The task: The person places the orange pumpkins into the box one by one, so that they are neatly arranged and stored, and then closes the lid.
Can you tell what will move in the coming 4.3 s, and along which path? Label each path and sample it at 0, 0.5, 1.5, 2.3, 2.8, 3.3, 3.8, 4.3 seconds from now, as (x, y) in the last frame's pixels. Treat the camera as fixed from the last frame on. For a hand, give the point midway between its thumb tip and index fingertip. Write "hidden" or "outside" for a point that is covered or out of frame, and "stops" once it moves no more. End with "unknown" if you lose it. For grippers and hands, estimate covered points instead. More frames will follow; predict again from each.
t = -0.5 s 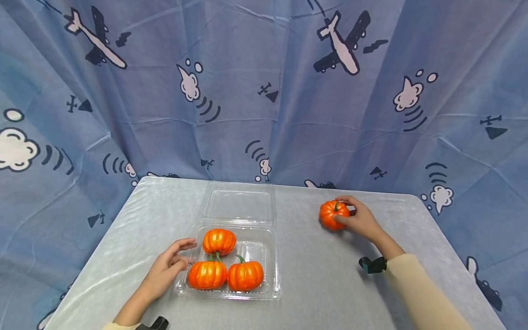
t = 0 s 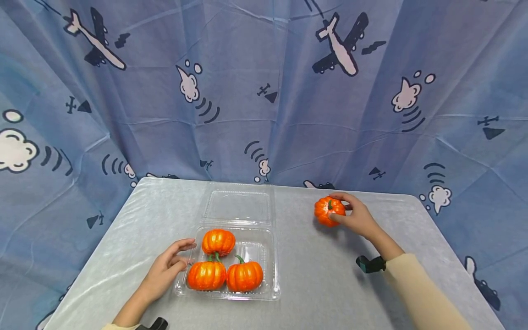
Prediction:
small orange pumpkin: (329, 212) (319, 210) (276, 219) (255, 232) (249, 239) (248, 243) stops
right hand: (337, 205) (327, 205) (283, 218) (262, 234) (256, 242) stops

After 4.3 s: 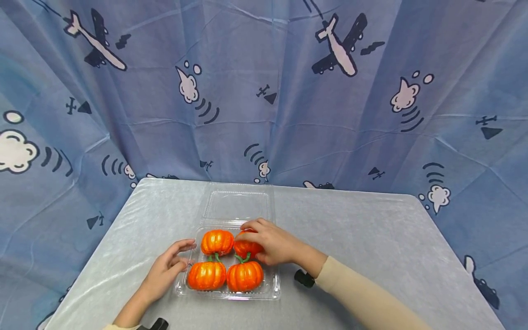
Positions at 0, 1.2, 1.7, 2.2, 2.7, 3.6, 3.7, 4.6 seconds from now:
clear plastic box lid: (238, 204) (238, 204) (237, 206) (238, 205) (238, 201) (239, 190) (239, 190) (236, 195)
right hand: (256, 246) (279, 209) (281, 207) (280, 207) (281, 206) (286, 195) (286, 195) (291, 205)

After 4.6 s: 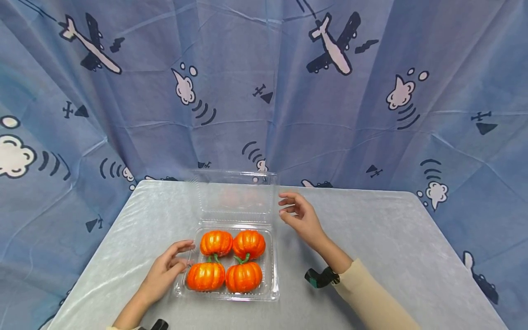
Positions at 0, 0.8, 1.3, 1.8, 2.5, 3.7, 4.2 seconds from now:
clear plastic box lid: (233, 195) (229, 221) (229, 242) (230, 257) stops
left hand: (200, 249) (187, 253) (182, 260) (189, 271) (192, 274) stops
right hand: (289, 204) (293, 230) (290, 256) (285, 278) stops

